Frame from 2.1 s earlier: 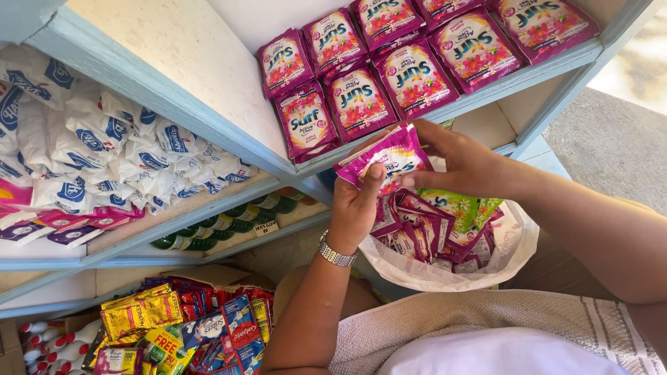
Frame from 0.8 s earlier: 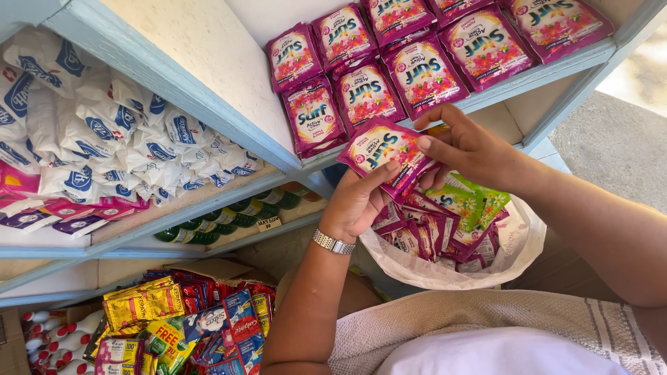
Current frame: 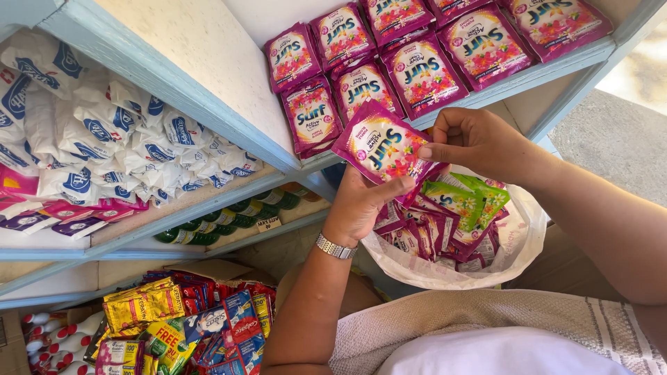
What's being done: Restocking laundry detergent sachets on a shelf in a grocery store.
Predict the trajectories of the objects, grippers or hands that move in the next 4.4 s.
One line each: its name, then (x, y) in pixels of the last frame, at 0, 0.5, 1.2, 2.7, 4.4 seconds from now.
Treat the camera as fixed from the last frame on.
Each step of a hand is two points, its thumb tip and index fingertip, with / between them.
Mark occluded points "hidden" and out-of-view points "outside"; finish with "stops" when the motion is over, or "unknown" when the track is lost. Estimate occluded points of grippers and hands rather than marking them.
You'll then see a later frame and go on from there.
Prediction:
folded strip of pink Surf sachets: (384, 150) (382, 143) (389, 124) outside hidden
left hand: (405, 175)/(395, 140) (405, 178)/(389, 142) (350, 127)/(364, 119) outside (404, 168)/(405, 148)
right hand: (425, 154)/(444, 153) (428, 156)/(445, 151) (442, 116)/(448, 98) outside unknown

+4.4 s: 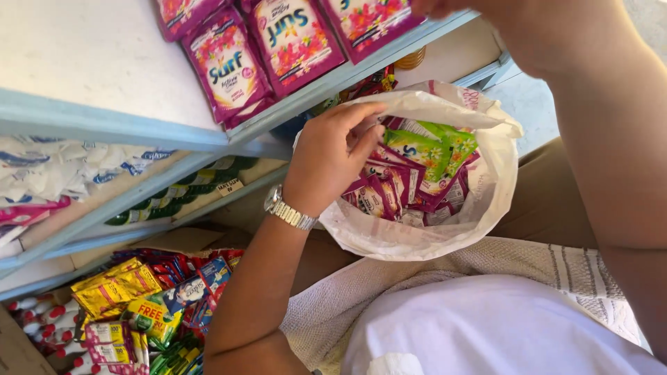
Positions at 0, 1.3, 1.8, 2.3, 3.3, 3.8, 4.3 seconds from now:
folded strip of pink Surf sachets: hidden (380, 165) (372, 188) (400, 152) (369, 114) (374, 99) (364, 102)
left hand: (381, 125)/(383, 99) (379, 162)/(372, 161) (383, 177)/(381, 176) (361, 173)/(354, 166) (323, 105)/(343, 108) (329, 108)/(329, 105) (339, 114)/(327, 79)

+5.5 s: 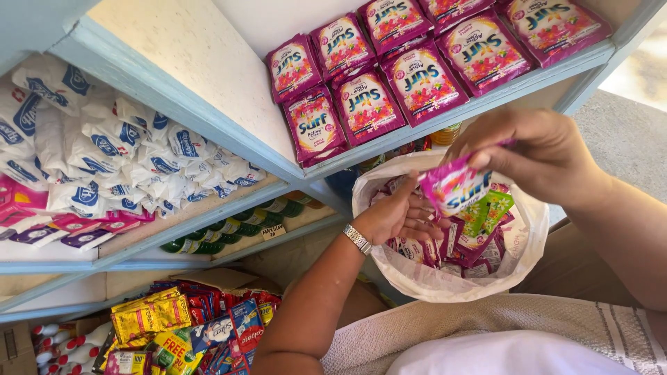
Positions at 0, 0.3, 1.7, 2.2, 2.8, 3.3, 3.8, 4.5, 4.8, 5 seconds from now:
folded strip of pink Surf sachets: (459, 182) (451, 213) (443, 182) (457, 208) (438, 193) (442, 191) (423, 149) (411, 165) stops
left hand: (409, 170)/(437, 211) (413, 170)/(439, 182) (454, 214)/(443, 168) (446, 198)/(467, 206) (453, 207)/(449, 183) (455, 213)/(441, 177) (379, 163)/(394, 156) (369, 156)/(380, 149) stops
right hand: (479, 156)/(473, 154) (492, 217)/(480, 222) (441, 147)/(439, 142) (445, 130)/(440, 123) (445, 134)/(440, 122) (443, 154)/(421, 142) (452, 125)/(444, 107) (436, 145)/(420, 135) (433, 154)/(416, 139) (435, 154)/(421, 131)

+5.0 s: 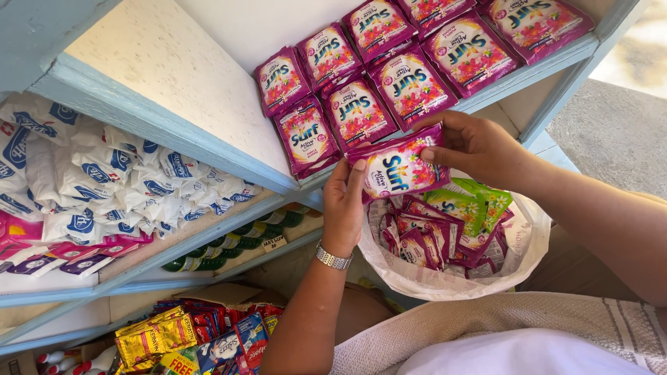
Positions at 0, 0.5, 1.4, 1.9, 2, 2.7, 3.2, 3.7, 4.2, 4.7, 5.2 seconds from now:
folded strip of pink Surf sachets: (400, 167) (416, 168) (421, 125) (500, 18) (514, 3) (530, 1) (539, 12) (539, 11) hidden hidden hidden
left hand: (359, 162)/(370, 153) (378, 172)/(389, 160) (370, 141)/(374, 121) (447, 14)/outside outside outside (542, 10)/outside (538, 8)/outside (450, 120)/(450, 95) (398, 221)/(401, 223) (395, 223)/(396, 225)
right hand: (425, 156)/(411, 135) (432, 142)/(424, 128) (446, 122)/(438, 101) (525, 40)/(539, 21) (535, 36)/(538, 29) (539, 42)/(530, 22) (565, 29)/(575, 11) (583, 17)/(605, 0) (506, 70)/(515, 58) (416, 208)/(399, 196) (427, 211)/(399, 196)

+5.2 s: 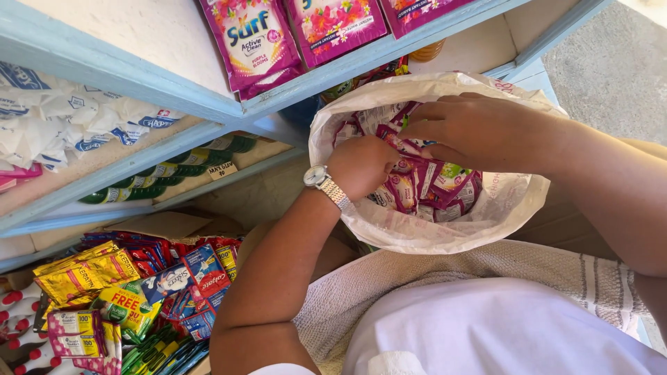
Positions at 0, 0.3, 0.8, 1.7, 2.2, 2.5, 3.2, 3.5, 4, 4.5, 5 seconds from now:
folded strip of pink Surf sachets: (404, 172) (403, 170) (412, 119) (410, 114) (404, 100) (407, 100) (413, 101) (411, 117) (480, 89) (443, 167) (421, 131)
left hand: (384, 167)/(384, 169) (390, 144)/(383, 138) (383, 102)/(372, 80) (374, 97)/(378, 87) (374, 98)/(371, 77) (383, 102)/(377, 86) (389, 98)/(371, 100) (385, 102)/(367, 97) (382, 97)/(417, 138) (397, 100)/(421, 104) (377, 85)/(392, 75)
right hand: (428, 158)/(395, 137) (419, 162)/(400, 130) (440, 103)/(433, 98) (448, 114)/(445, 84) (457, 76)/(435, 58) (453, 83)/(441, 54) (444, 95)/(440, 63) (430, 118)/(412, 95) (514, 79)/(506, 66) (500, 197)/(465, 192) (488, 207)/(457, 204)

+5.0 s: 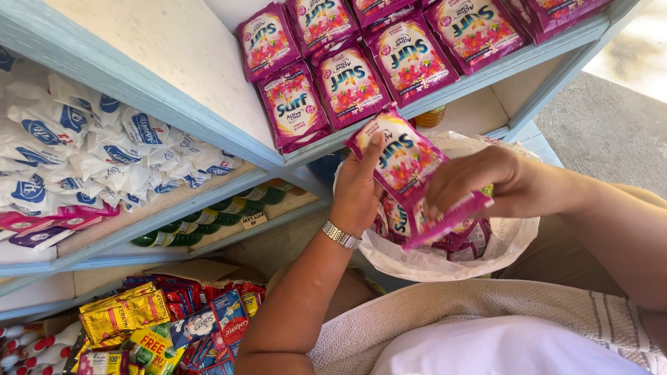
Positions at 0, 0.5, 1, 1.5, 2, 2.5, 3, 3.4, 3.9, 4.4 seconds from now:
folded strip of pink Surf sachets: (414, 175) (417, 172) (415, 175) (423, 179) (390, 149) (427, 143) (433, 162) (435, 167) (449, 171) (445, 151)
left hand: (377, 142)/(390, 134) (410, 168)/(407, 147) (410, 170)/(408, 148) (391, 164)/(406, 160) (373, 143)/(385, 131) (405, 168)/(400, 139) (402, 160)/(408, 144) (400, 157)/(408, 147) (431, 183)/(445, 176) (405, 168)/(417, 155)
right hand: (469, 230)/(445, 229) (440, 185)/(427, 173) (436, 190)/(421, 177) (435, 175)/(426, 160) (429, 173)/(424, 102) (461, 114)/(451, 89) (450, 129)/(443, 116) (450, 131)/(439, 121) (452, 144)/(447, 128) (468, 111)/(465, 102)

